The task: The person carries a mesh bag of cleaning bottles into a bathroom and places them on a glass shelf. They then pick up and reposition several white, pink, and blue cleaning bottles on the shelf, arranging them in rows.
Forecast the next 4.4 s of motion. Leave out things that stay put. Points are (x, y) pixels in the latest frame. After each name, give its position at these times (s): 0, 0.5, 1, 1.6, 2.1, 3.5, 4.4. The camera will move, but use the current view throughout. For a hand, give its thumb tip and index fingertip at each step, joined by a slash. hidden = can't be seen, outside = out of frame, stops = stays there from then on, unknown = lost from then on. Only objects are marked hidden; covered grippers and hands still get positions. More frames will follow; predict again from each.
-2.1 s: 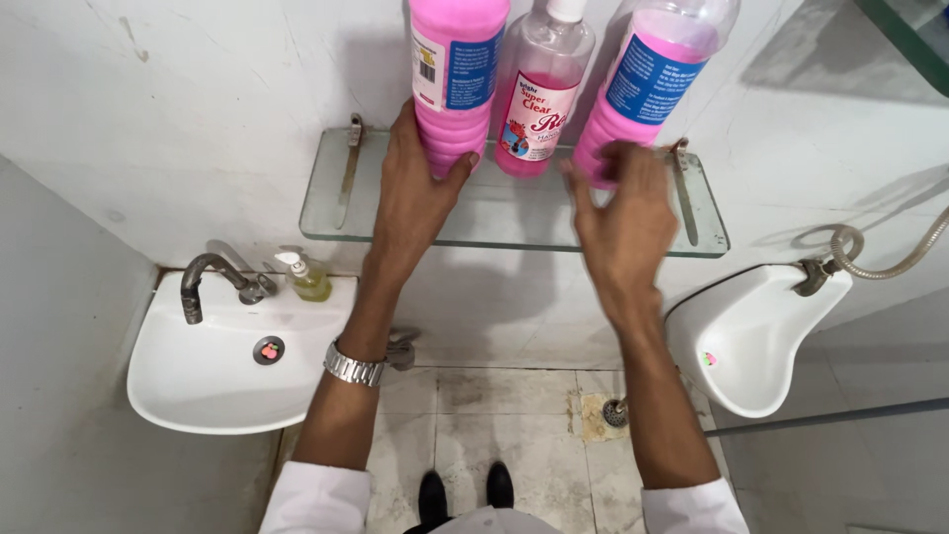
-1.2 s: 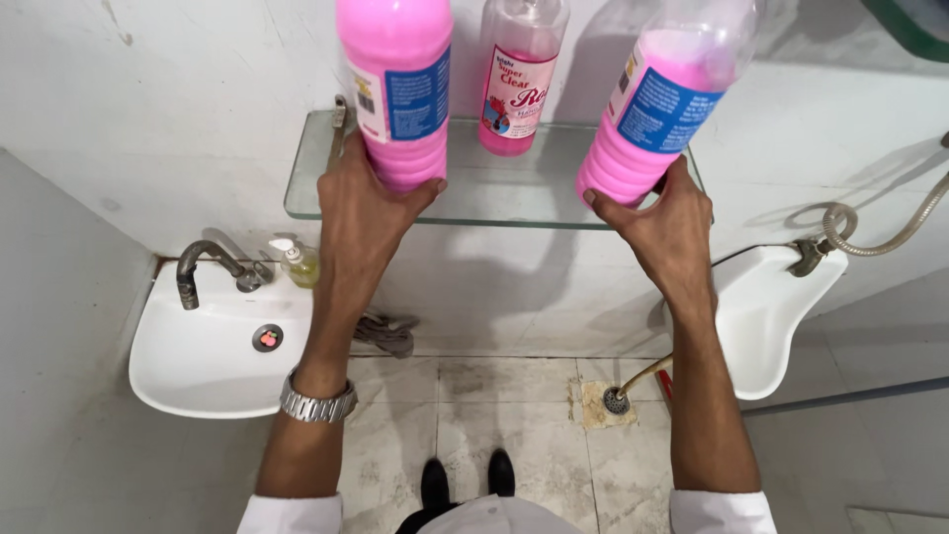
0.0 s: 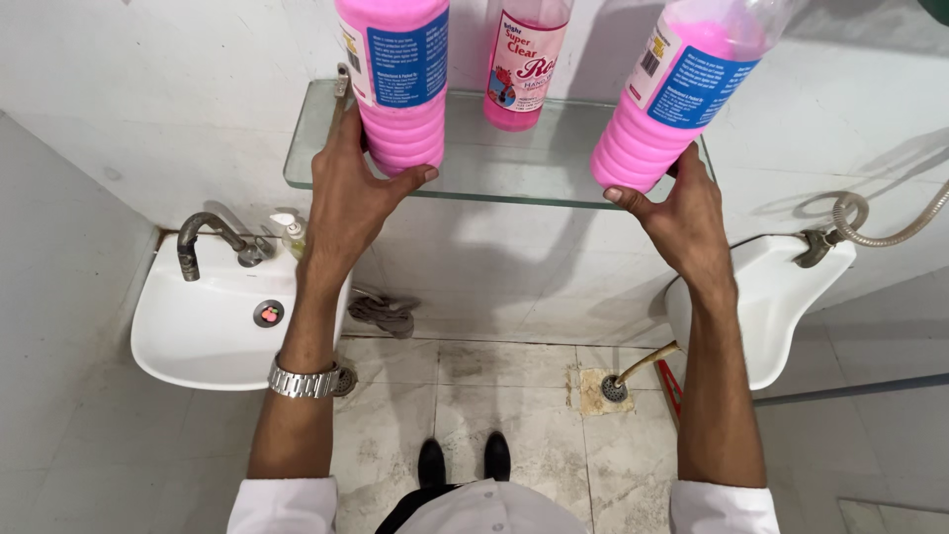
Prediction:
large full pink bottle with blue label: (397, 62) (393, 65) (397, 62) (396, 64) (392, 62) (343, 76) (350, 78)
large partly filled pink bottle with blue label: (688, 80) (687, 84) (687, 84) (687, 84) (687, 80) (735, 88) (735, 88)
left hand: (437, 170)/(384, 90) (453, 191)/(346, 87) (437, 178)/(355, 99) (434, 176)/(356, 102) (434, 167)/(356, 93) (406, 202)/(308, 107) (401, 189)/(321, 127)
right hand: (598, 194)/(653, 131) (571, 214)/(599, 168) (488, 123)/(542, 73) (523, 174)/(586, 125) (593, 180)/(666, 142) (664, 214)/(718, 186) (490, 123)/(540, 84)

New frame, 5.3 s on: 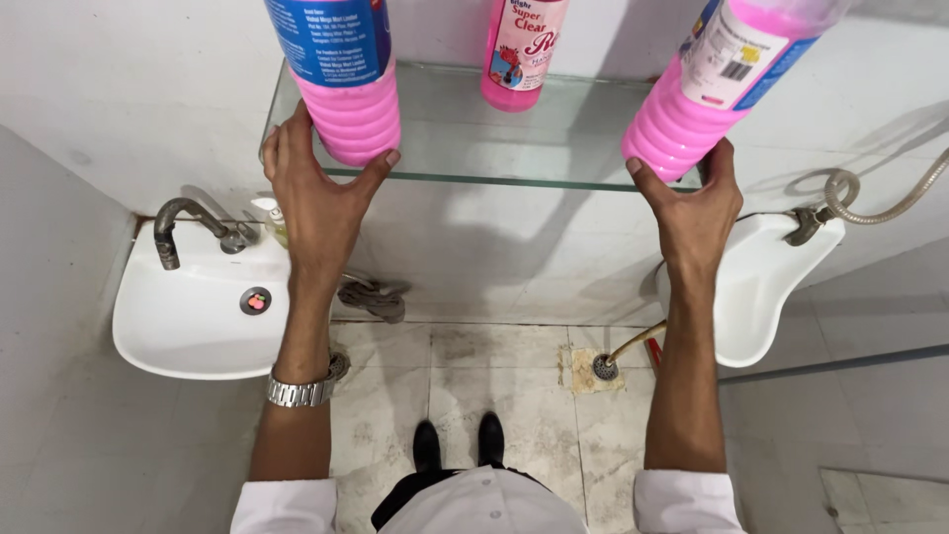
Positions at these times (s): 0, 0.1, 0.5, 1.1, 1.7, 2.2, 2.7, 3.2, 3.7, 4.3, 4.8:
large partly filled pink bottle with blue label: (731, 65) (728, 69) (719, 69) (722, 67) (719, 63) (713, 76) stops
left hand: (398, 163)/(311, 99) (396, 162)/(310, 99) (378, 163)/(330, 116) (380, 164)/(329, 111) (388, 160)/(331, 99) (405, 215)/(322, 157) (413, 257)/(373, 206) (398, 224)/(340, 179) (396, 221)/(348, 176) (383, 231)/(360, 170) (389, 261)/(362, 207)
right hand: (632, 163)/(687, 127) (629, 169)/(681, 131) (621, 169)/(673, 132) (626, 173)/(678, 134) (627, 167)/(672, 127) (579, 230)/(687, 198) (525, 274)/(550, 221) (605, 231)/(658, 186) (598, 221)/(661, 184) (618, 230)/(654, 177) (535, 266)/(563, 214)

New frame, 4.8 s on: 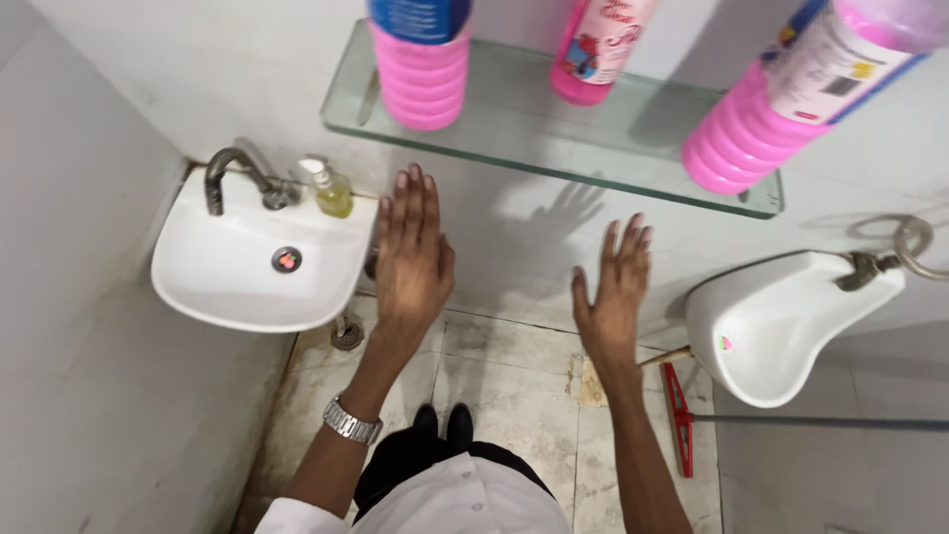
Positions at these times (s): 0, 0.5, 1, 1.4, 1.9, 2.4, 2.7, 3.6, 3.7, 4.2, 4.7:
left hand: (435, 237)/(421, 178) (350, 262)/(323, 224) (292, 254)/(277, 225) (326, 223)/(310, 192) (333, 223)/(319, 187) (315, 205)/(299, 170) (306, 172)/(305, 146) (315, 174)/(321, 152) (315, 173)/(312, 143) (273, 172)/(250, 127) (441, 143)/(370, 67)
right hand: (578, 269)/(618, 221) (396, 293)/(400, 267) (348, 245)/(357, 225) (337, 205)/(352, 165) (343, 200)/(341, 171) (322, 197)/(336, 165) (321, 189)/(329, 166) (327, 195)/(337, 171) (327, 195)/(341, 168) (355, 222)/(354, 254) (562, 190)/(579, 180)

